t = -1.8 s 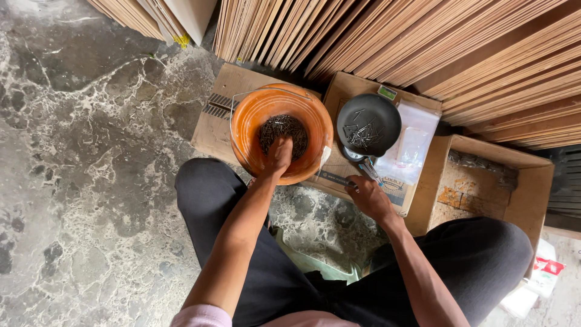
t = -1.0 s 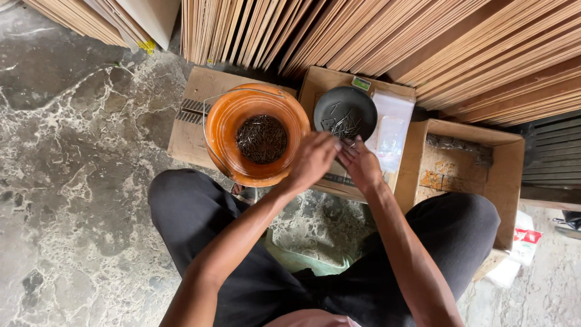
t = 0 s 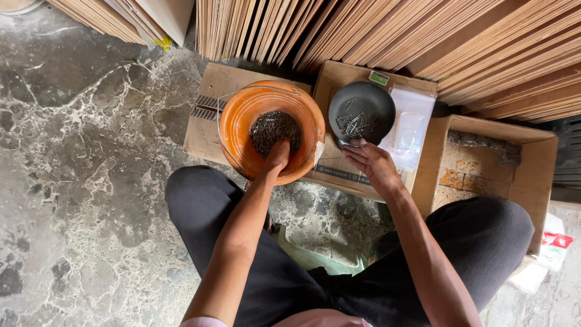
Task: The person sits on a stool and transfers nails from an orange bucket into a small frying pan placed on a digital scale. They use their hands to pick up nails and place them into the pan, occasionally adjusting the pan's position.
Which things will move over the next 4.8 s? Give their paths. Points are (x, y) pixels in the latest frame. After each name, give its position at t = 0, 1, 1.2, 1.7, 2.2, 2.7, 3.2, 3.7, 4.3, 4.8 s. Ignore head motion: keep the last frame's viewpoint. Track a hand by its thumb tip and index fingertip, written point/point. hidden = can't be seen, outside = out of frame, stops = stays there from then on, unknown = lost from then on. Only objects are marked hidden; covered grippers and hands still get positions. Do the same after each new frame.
left hand: (287, 158)/(289, 148) (299, 139)/(300, 125) (345, 155)/(347, 147) (305, 132)/(304, 126) (283, 161)/(284, 154) (283, 161)/(285, 154) (288, 154)/(294, 145) (298, 140)/(306, 131) (329, 141)/(330, 141) (279, 155)/(282, 149)
right hand: (362, 140)/(351, 141) (353, 149)/(345, 147) (356, 145)/(344, 148) (375, 143)/(373, 136) (364, 148)/(361, 137) (363, 150)/(359, 139) (360, 150)/(354, 142) (357, 149)/(350, 145) (361, 148)/(361, 140) (360, 151)/(363, 135)

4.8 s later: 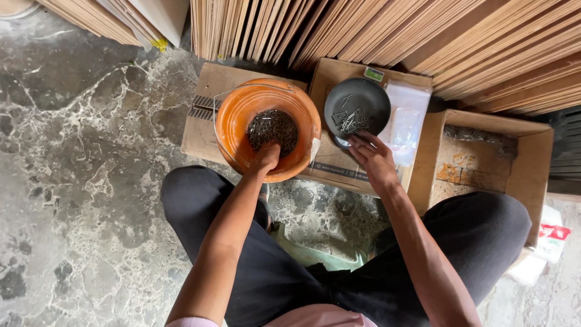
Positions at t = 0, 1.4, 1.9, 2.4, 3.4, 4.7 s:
left hand: (276, 155)/(279, 148) (279, 147)/(282, 150) (342, 153)/(361, 143) (296, 133)/(296, 124) (277, 156)/(278, 155) (343, 148)/(349, 146)
right hand: (355, 148)/(358, 133) (358, 145)/(356, 137) (355, 145)/(345, 146) (368, 138)/(368, 128) (357, 143)/(352, 137) (352, 144)/(345, 142)

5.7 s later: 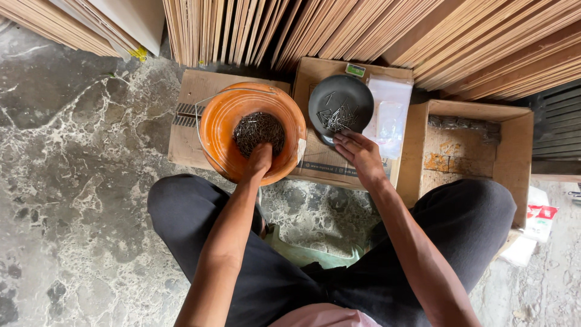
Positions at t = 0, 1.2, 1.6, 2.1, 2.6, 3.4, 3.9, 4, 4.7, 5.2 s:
left hand: (267, 155)/(271, 153) (311, 148)/(314, 143) (316, 144)/(319, 136) (261, 158)/(266, 152) (267, 161)/(269, 156) (324, 148)/(331, 143) (271, 153)/(269, 144) (269, 155)/(266, 144) (262, 158)/(262, 159) (265, 160)/(266, 161)
right hand: (341, 141)/(342, 131) (323, 142)/(310, 144) (333, 140)/(322, 140) (337, 137)/(339, 126) (326, 153)/(319, 145) (336, 135)/(323, 140) (371, 117)/(363, 113) (372, 115)/(363, 111) (372, 119)/(345, 116) (364, 123)/(340, 125)

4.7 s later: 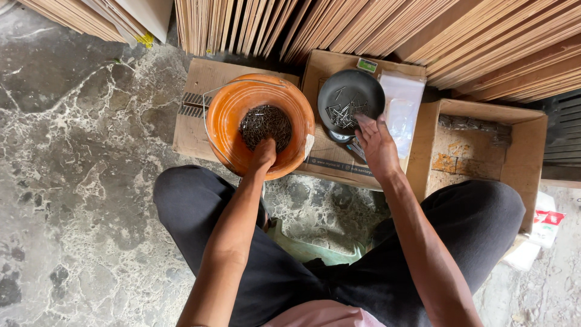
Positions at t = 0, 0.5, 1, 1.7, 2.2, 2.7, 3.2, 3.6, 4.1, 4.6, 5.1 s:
left hand: (269, 151)/(269, 153) (272, 154)/(273, 155) (272, 150)/(273, 153) (273, 152)/(275, 155) (273, 138)/(275, 133) (340, 147)/(348, 143) (288, 139)/(285, 133) (279, 145)/(283, 145) (275, 149)/(277, 150) (273, 144)/(274, 134) (319, 146)/(324, 143)
right hand: (385, 116)/(356, 112) (377, 120)/(352, 121) (368, 121)/(347, 125) (368, 121)/(348, 127) (360, 122)/(342, 128) (350, 136)/(337, 137) (379, 113)/(365, 109) (374, 117)/(357, 119) (373, 118)/(357, 122) (321, 162)/(315, 153) (334, 136)/(325, 137)

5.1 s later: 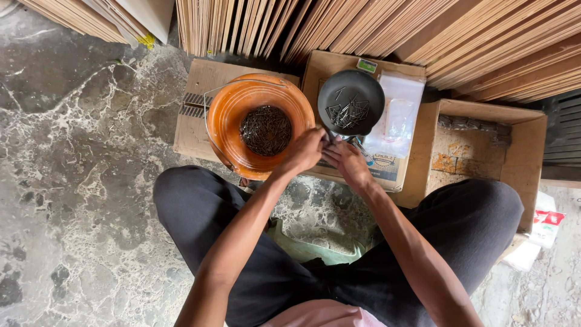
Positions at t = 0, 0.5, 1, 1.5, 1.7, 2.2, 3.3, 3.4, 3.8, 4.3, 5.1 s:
pinch of steel nails: (327, 138) (346, 131) hidden hidden hidden hidden hidden hidden hidden hidden hidden
left hand: (320, 148)/(324, 145) (323, 127)/(326, 121) (274, 147)/(277, 143) (275, 146)/(278, 150) (276, 143)/(278, 149) (273, 147)/(273, 137) (302, 125)/(300, 121) (328, 135)/(327, 132) (324, 122)/(326, 120) (275, 149)/(278, 139) (273, 149)/(277, 139)
right hand: (335, 138)/(326, 139) (360, 128)/(348, 124) (340, 152)/(337, 145) (339, 160)/(332, 146) (341, 161)/(337, 153) (341, 165)/(343, 161) (337, 138)/(332, 137) (342, 130)/(328, 137) (363, 123)/(347, 124) (347, 136)/(339, 136) (324, 164)/(322, 160)

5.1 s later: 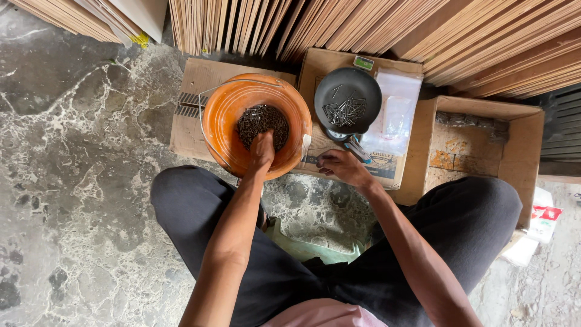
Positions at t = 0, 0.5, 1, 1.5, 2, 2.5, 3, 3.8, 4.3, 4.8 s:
pinch of steel nails: hidden (265, 110) (337, 138) (357, 126) hidden hidden hidden hidden hidden hidden
left hand: (269, 148)/(274, 138) (279, 117)/(273, 102) (331, 141)/(340, 128) (327, 135)/(333, 128) (365, 160)/(376, 156) (374, 159)/(390, 142) (376, 158)/(388, 142) (379, 159)/(391, 144) (375, 161)/(391, 142) (380, 160)/(393, 144)
right hand: (321, 163)/(319, 158) (321, 163)/(318, 157) (337, 137)/(330, 141) (363, 122)/(361, 118) (409, 122)/(404, 119) (399, 126)/(397, 122) (399, 120)/(400, 124) (398, 122)/(397, 123) (395, 123)/(397, 119) (402, 117)/(399, 122)

